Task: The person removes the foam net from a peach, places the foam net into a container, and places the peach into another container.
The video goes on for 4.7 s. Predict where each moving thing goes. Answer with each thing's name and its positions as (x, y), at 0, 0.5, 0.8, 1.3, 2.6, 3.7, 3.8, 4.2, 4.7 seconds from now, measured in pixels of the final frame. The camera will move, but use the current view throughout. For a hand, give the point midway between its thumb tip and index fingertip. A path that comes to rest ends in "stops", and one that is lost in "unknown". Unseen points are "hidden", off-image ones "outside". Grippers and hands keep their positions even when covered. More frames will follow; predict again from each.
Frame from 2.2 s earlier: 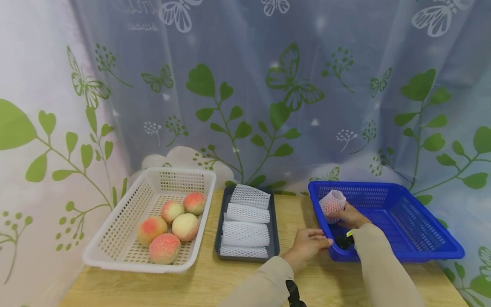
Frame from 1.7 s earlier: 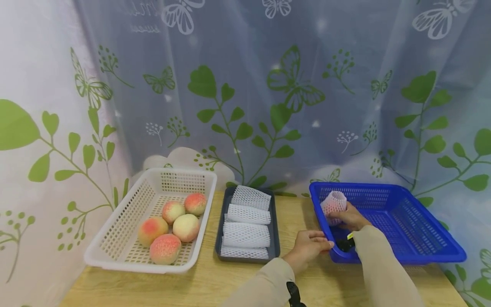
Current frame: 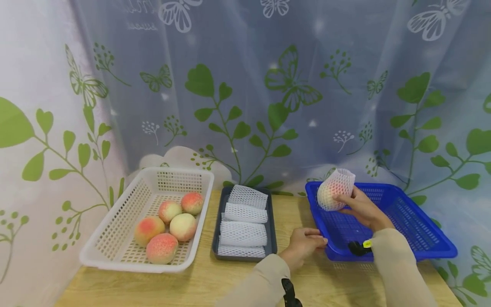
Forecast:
red and yellow peach: (332, 194) (325, 200) (317, 206) (302, 209) (290, 214) (297, 238) (300, 242) (302, 243) (297, 245)
white foam net: (335, 189) (327, 195) (318, 202) (301, 205) (288, 212) (296, 237) (299, 240) (301, 242) (296, 242)
left hand: (320, 231) (306, 213) (298, 205) (292, 202) (288, 211) (295, 232) (298, 235) (298, 237) (291, 240)
right hand: (331, 187) (324, 192) (315, 196) (299, 203) (294, 213) (303, 237) stops

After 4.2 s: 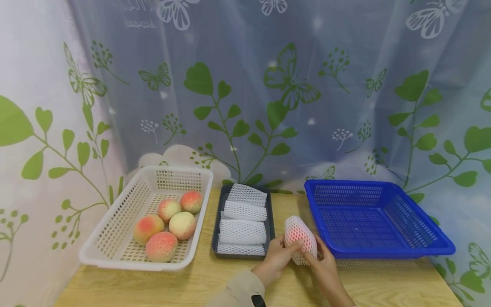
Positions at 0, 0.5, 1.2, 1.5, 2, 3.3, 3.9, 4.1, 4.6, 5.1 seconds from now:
left hand: (297, 235) (291, 238) (290, 238) (290, 237) (289, 237) (276, 230) (272, 212) (269, 205) (250, 194) (245, 194)
right hand: (305, 236) (302, 238) (298, 234) (299, 235) (300, 237) (295, 231) (310, 211) (322, 205) (342, 205) (342, 206)

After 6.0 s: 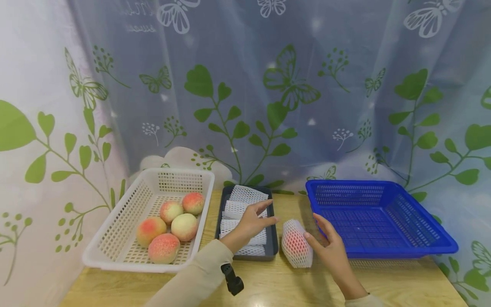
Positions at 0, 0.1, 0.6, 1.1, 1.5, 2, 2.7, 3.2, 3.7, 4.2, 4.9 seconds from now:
red and yellow peach: (296, 244) (296, 244) (295, 244) (295, 243) (295, 242) (296, 240) (298, 231) (304, 229) (302, 231) (298, 230) (283, 226)
white foam net: (296, 243) (296, 243) (295, 242) (295, 240) (295, 239) (296, 237) (297, 228) (299, 225) (298, 228) (296, 228) (288, 225)
left hand: (275, 205) (278, 207) (288, 214) (289, 222) (289, 224) (289, 222) (287, 208) (283, 204) (279, 215) (281, 219) (273, 224)
right hand: (306, 220) (302, 223) (295, 234) (295, 236) (293, 236) (295, 233) (295, 224) stops

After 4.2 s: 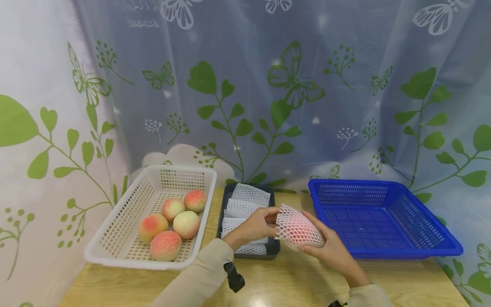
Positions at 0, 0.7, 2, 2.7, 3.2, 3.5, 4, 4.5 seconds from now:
red and yellow peach: (301, 230) (286, 225) (257, 202) (212, 185) (178, 179) (170, 183) (167, 186) (156, 191)
white foam net: (298, 228) (291, 225) (277, 206) (267, 187) (251, 189) (245, 201) (243, 215) (243, 216)
left hand: (283, 219) (276, 223) (255, 198) (213, 180) (181, 174) (173, 178) (169, 181) (158, 186)
right hand: (299, 223) (300, 220) (292, 200) (280, 186) (264, 189) (257, 199) (253, 213) (253, 212)

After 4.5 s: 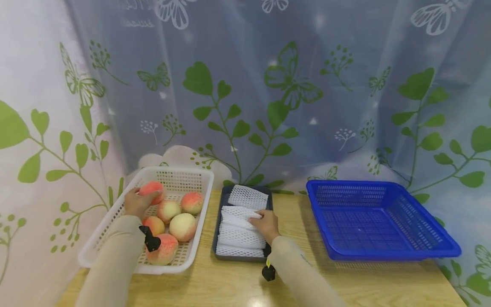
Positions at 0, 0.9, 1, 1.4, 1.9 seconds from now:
red and yellow peach: (152, 193) (164, 195) stops
left hand: (154, 188) (160, 197) stops

